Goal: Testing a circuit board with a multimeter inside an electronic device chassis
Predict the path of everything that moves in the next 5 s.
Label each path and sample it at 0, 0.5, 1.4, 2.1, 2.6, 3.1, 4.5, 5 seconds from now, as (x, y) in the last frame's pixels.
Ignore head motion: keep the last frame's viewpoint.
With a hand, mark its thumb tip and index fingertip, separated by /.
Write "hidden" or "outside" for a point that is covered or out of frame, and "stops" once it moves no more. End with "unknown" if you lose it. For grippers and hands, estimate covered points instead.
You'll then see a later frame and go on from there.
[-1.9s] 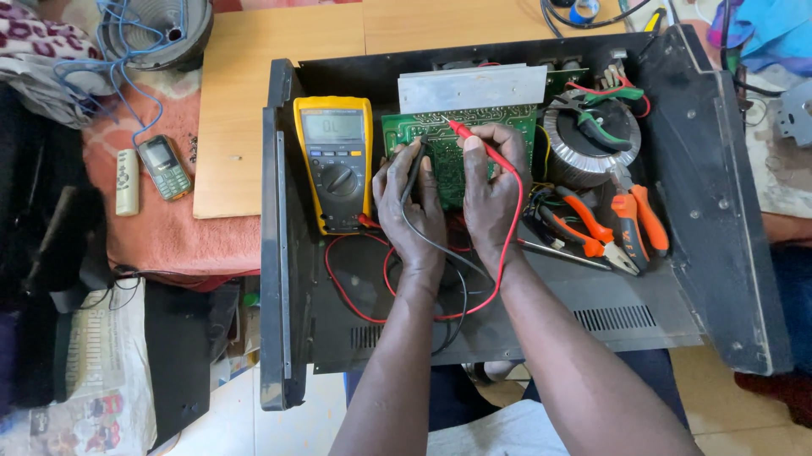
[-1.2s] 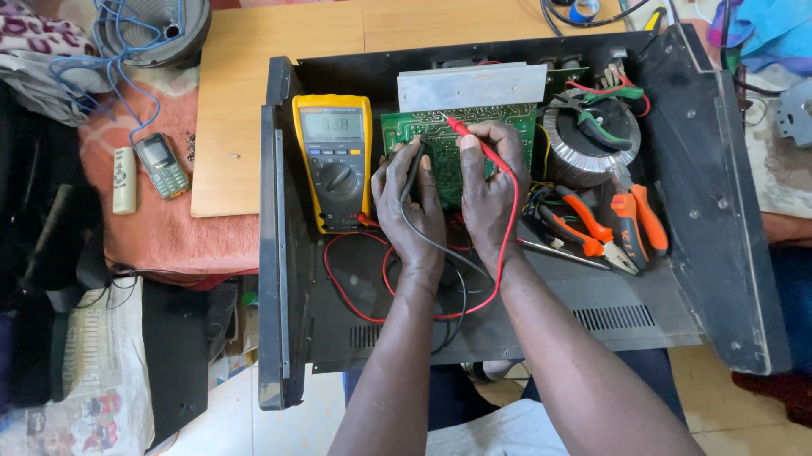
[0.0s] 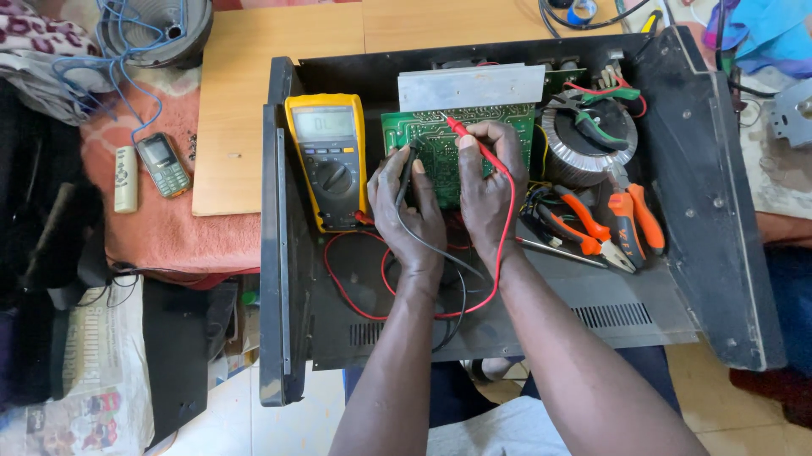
red multimeter probe: (476, 141) (475, 143) (466, 142) (463, 143) (456, 147) (456, 147) (446, 150) (443, 150)
black multimeter probe: (407, 172) (403, 191) (399, 195) stops
left hand: (416, 163)/(407, 150) (407, 177)/(401, 180) (401, 186)/(396, 183) stops
right hand: (476, 137)/(475, 133) (472, 140)/(474, 134) (468, 141)/(469, 137) (463, 141)/(465, 136) (455, 149)/(456, 137) (455, 147)/(455, 135) (440, 151)/(440, 136) (436, 153)/(434, 137)

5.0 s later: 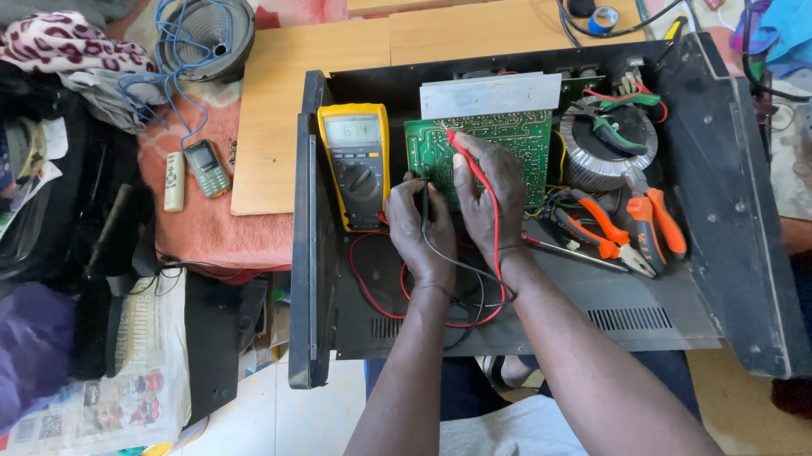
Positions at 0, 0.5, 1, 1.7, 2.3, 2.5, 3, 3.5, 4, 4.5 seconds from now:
right hand: (457, 155)/(455, 139) (454, 154)/(452, 138) (451, 155)/(448, 141) (449, 156)/(447, 136) (447, 159)/(444, 137) (446, 159)/(444, 138) (445, 159)/(444, 138) (444, 159)/(443, 136) (448, 160)/(446, 136) (471, 157)/(471, 130)

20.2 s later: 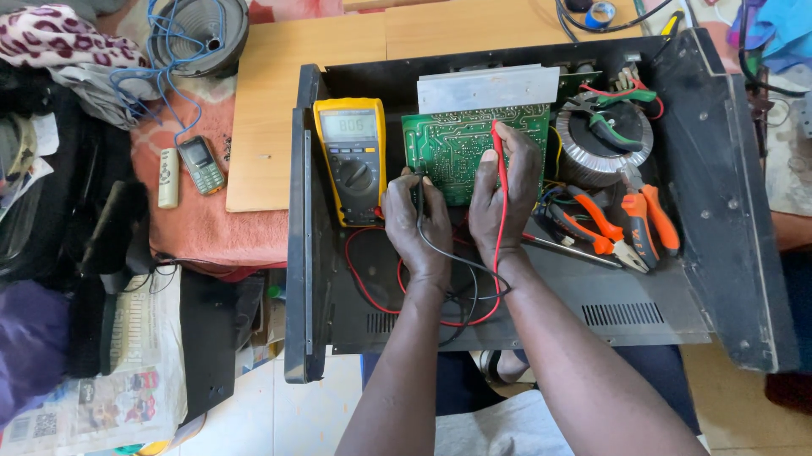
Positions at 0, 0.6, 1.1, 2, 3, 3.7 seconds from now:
red multimeter probe: (499, 148) (505, 147) (474, 150) (456, 153) stops
right hand: (495, 150)/(499, 125) (502, 148)/(508, 124) (470, 156)/(471, 133) (452, 158)/(449, 129) (461, 156)/(459, 128) (459, 157)/(456, 131)

